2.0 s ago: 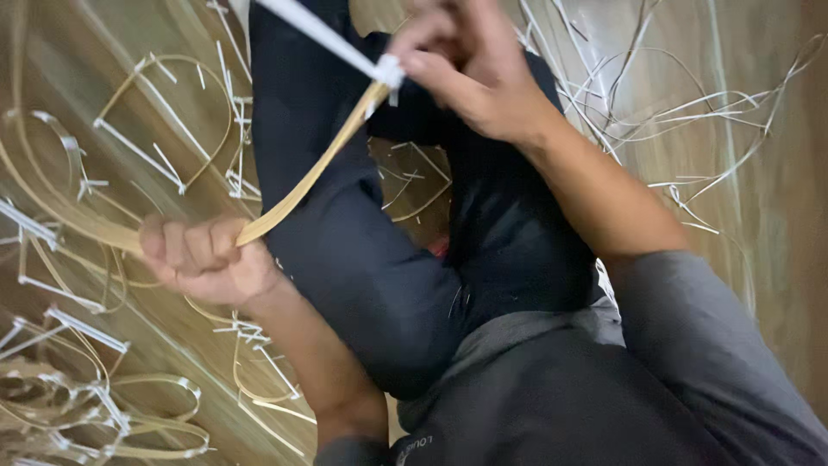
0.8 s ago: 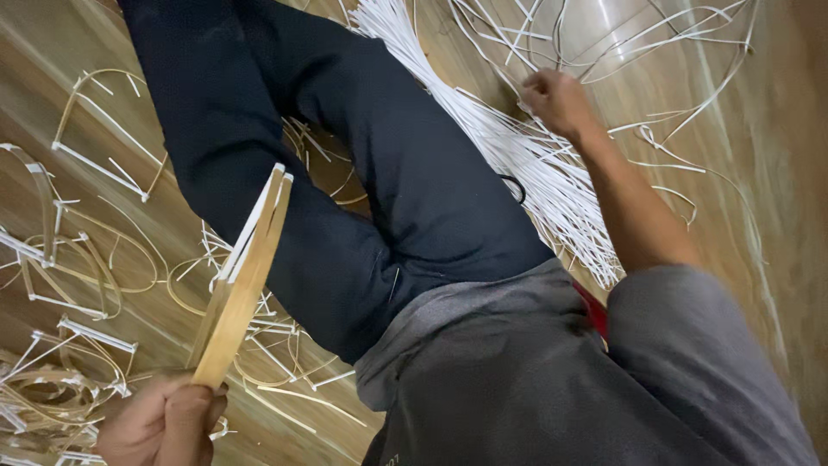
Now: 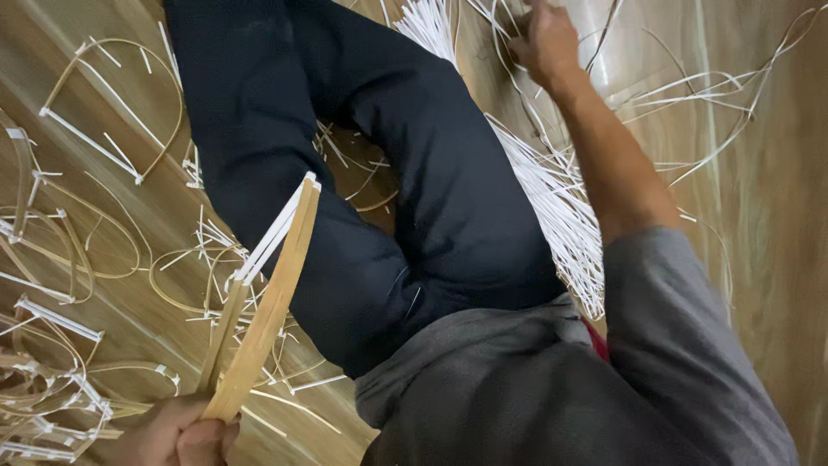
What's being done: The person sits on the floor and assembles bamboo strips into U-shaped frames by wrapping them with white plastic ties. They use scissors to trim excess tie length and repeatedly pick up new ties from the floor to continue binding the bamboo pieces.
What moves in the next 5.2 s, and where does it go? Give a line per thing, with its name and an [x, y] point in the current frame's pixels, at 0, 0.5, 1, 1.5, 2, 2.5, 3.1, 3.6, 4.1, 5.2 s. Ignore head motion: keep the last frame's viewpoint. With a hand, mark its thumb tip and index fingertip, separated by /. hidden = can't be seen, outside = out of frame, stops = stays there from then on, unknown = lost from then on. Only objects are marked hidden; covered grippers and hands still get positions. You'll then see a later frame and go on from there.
U-shaped bamboo frame bundle: [259, 337] [241, 317] [232, 286] [246, 275] [243, 257] [228, 259] [229, 245] [213, 222] [208, 226] [245, 267]
long white plastic tie: hidden hidden hidden [257, 321] [270, 317] [310, 307] [252, 324] [369, 292] [415, 260] [244, 314]
left hand: [211, 386]/[231, 399] [189, 392]/[213, 388] [183, 358]/[206, 364] [199, 330]/[231, 339] [209, 304]/[229, 324] [177, 300]/[212, 320] [196, 294]/[214, 318] [177, 260]/[207, 285] [170, 267]/[200, 289] [210, 318]/[228, 334]

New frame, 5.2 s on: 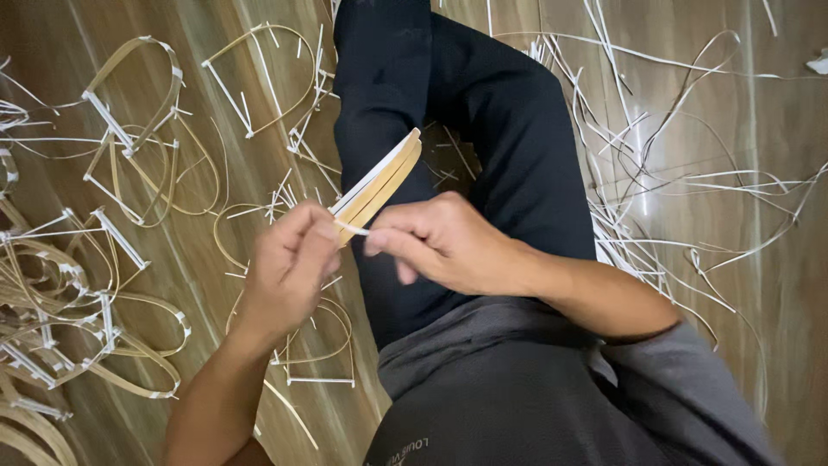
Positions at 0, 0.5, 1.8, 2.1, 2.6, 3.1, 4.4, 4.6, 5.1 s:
U-shaped bamboo frame bundle: [370, 197] [366, 203] [367, 201] [368, 197] [367, 200] [365, 201] [415, 260] [358, 218] [441, 184]
long white plastic tie: [358, 230] [385, 225] [367, 259] [500, 243] [498, 243] [497, 241] [336, 257] [301, 236] [371, 212]
left hand: [330, 227]/[334, 248] [330, 230]/[333, 249] [327, 227]/[335, 246] [318, 224]/[331, 239] [321, 226]/[328, 245] [318, 227]/[325, 245] [341, 280]/[358, 305] [300, 254]/[326, 264] [378, 293]/[389, 296]
right hand: [376, 238]/[370, 250] [380, 227]/[349, 184] [385, 247]/[396, 262] [367, 227]/[372, 231] [362, 230]/[364, 230] [358, 250]/[352, 242] [337, 241]/[336, 233] [358, 307]/[346, 246] [357, 320]/[352, 291]

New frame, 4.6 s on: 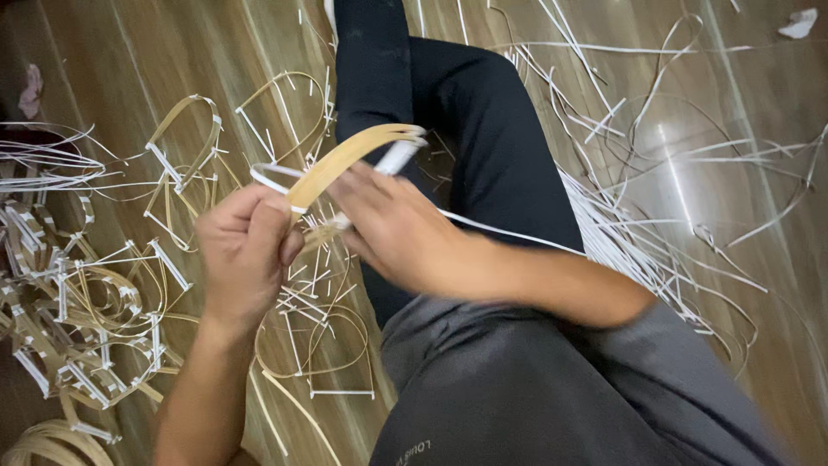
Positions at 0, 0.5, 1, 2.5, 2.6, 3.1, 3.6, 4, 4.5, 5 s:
U-shaped bamboo frame bundle: [330, 171] [400, 142] [327, 175] [265, 144] [317, 161] [340, 192] [376, 214] [311, 155] [249, 155] [319, 177]
long white plastic tie: [278, 175] [328, 146] [386, 156] [391, 192] [342, 229] [485, 229] [295, 218] [321, 161] [278, 195] [282, 234]
left hand: [283, 200]/[306, 211] [355, 242]/[366, 245] [280, 200]/[290, 217] [229, 185]/[237, 199] [273, 198]/[282, 214] [295, 243]/[311, 248] [327, 256]/[347, 258] [350, 239]/[349, 241] [320, 211]/[308, 217] [284, 226]/[293, 238]
right hand: [331, 240]/[316, 186] [322, 238]/[319, 218] [320, 287]/[309, 291] [460, 209]/[471, 174] [374, 242]/[368, 190] [344, 221]/[330, 225] [281, 208]/[270, 191] [356, 256]/[345, 211] [371, 250]/[362, 249] [341, 254]/[335, 245]

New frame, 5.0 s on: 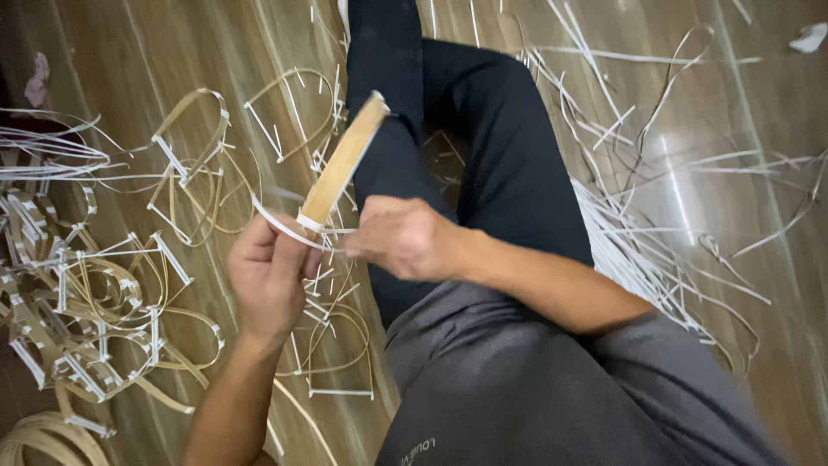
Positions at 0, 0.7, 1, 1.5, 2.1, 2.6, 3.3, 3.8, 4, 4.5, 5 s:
U-shaped bamboo frame bundle: [334, 179] [298, 142] [333, 181] [345, 199] [383, 219] [318, 160] [317, 163] [219, 122] [179, 127] [320, 177] [390, 229]
long white plastic tie: [295, 236] [345, 182] [338, 244] [385, 278] [306, 219] [302, 239] [281, 189] [304, 219] [367, 205] [405, 311] [307, 224]
left hand: [297, 227]/[305, 239] [262, 187]/[264, 207] [310, 225]/[305, 236] [304, 238]/[310, 242] [332, 257]/[349, 261] [358, 252]/[358, 251] [297, 222]/[307, 234] [185, 146]/[206, 167] [139, 145]/[164, 171] [300, 229]/[297, 250] [336, 262]/[360, 272]
right hand: [353, 258]/[348, 249] [363, 258]/[354, 208] [335, 260]/[330, 255] [352, 246]/[346, 259] [303, 207]/[281, 188] [317, 258]/[310, 238] [341, 245]/[345, 238] [377, 307]/[371, 301] [396, 340]/[393, 330] [343, 253]/[334, 251] [290, 215]/[278, 201]

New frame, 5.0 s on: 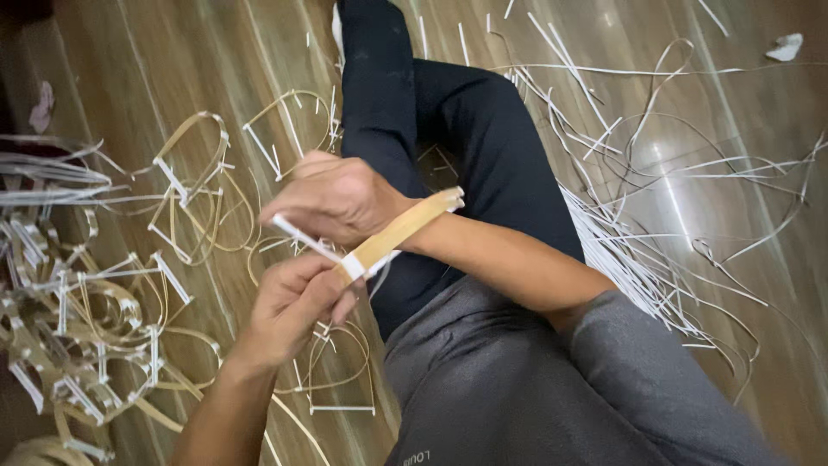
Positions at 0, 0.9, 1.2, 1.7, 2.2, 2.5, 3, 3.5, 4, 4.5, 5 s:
U-shaped bamboo frame bundle: [386, 241] [252, 182] [211, 181] [305, 193] [224, 144] [295, 171] [345, 199] [397, 234] [393, 225] [422, 176] [374, 220]
long white plastic tie: [304, 238] [352, 250] [323, 348] [345, 347] [353, 292] [575, 343] [453, 240] [305, 227] [435, 205] [331, 179] [384, 229]
left hand: [333, 275]/[357, 284] [282, 227]/[287, 219] [287, 234]/[284, 232] [292, 269]/[291, 275] [191, 172]/[196, 194] [264, 217]/[260, 229] [318, 243]/[312, 253] [353, 275]/[368, 286] [369, 264]/[378, 273] [392, 268]/[396, 256] [331, 244]/[347, 248]
right hand: [287, 229]/[275, 217] [361, 277]/[372, 268] [376, 285]/[402, 276] [375, 270]/[401, 269] [392, 318]/[395, 297] [366, 282]/[357, 236] [360, 258]/[360, 263] [293, 198]/[304, 189] [417, 284]/[405, 252] [346, 263]/[342, 254] [420, 245]/[417, 242]

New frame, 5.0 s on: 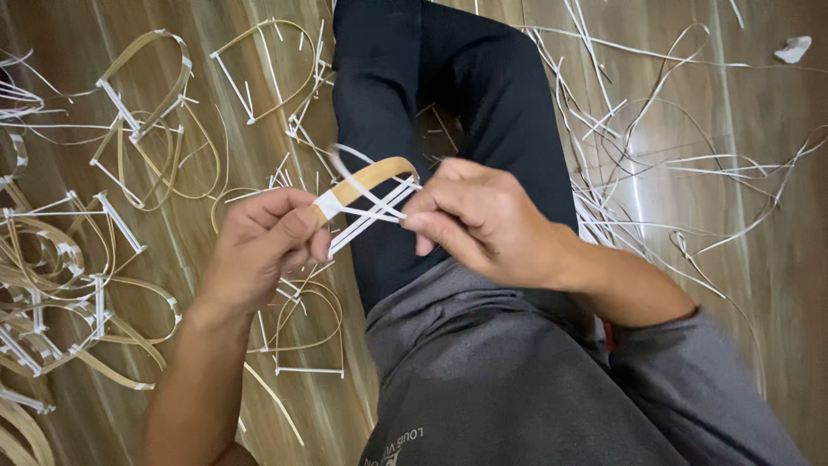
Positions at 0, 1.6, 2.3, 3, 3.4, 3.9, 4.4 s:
U-shaped bamboo frame bundle: [360, 186] [369, 170] [368, 166] [343, 170] [374, 193] [378, 199] [374, 200]
long white plastic tie: [375, 201] [391, 105] [352, 145] [399, 157] [388, 234] [396, 236] [392, 229]
left hand: [307, 209]/[326, 216] [370, 180]/[342, 161] [372, 187]/[345, 160] [352, 186]/[332, 172] [336, 209]/[342, 225] [338, 214]/[346, 224] [330, 216]/[341, 220]
right hand: [416, 222]/[413, 219] [373, 104]/[364, 55] [377, 186]/[371, 94] [375, 219]/[387, 162] [391, 253]/[409, 235] [346, 301]/[350, 286] [335, 305]/[335, 296]

